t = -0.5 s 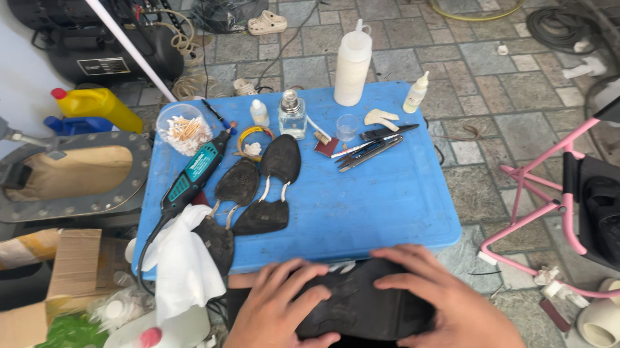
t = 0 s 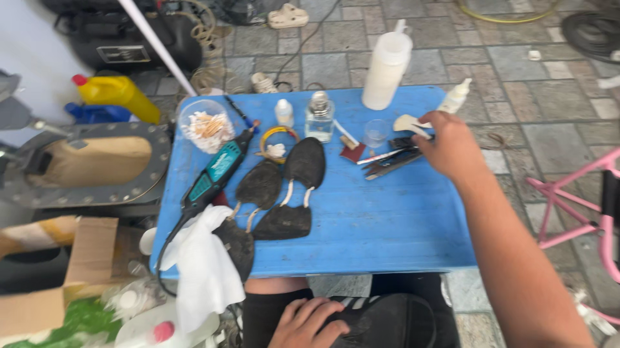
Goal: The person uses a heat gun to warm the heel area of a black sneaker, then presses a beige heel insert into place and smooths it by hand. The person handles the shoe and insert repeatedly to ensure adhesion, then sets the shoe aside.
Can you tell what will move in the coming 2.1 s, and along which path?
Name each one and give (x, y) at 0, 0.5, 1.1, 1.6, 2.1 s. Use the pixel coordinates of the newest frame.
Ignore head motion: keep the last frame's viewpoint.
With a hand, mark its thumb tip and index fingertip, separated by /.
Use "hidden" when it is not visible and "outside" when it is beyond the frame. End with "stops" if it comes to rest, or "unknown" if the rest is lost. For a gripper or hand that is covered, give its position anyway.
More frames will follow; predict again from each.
black sneaker: (381, 324) (381, 320) (332, 302) hidden hidden
beige heel insert: (410, 124) (408, 115) (418, 221) (416, 222) (413, 225)
left hand: (341, 333)/(339, 329) (344, 334)/(343, 328) (377, 301)/(386, 285) (350, 298)/(364, 288) (346, 295)/(353, 291)
right hand: (406, 131)/(413, 112) (402, 110)/(404, 106) (425, 239)/(424, 229) (415, 234)/(418, 216) (409, 236)/(416, 221)

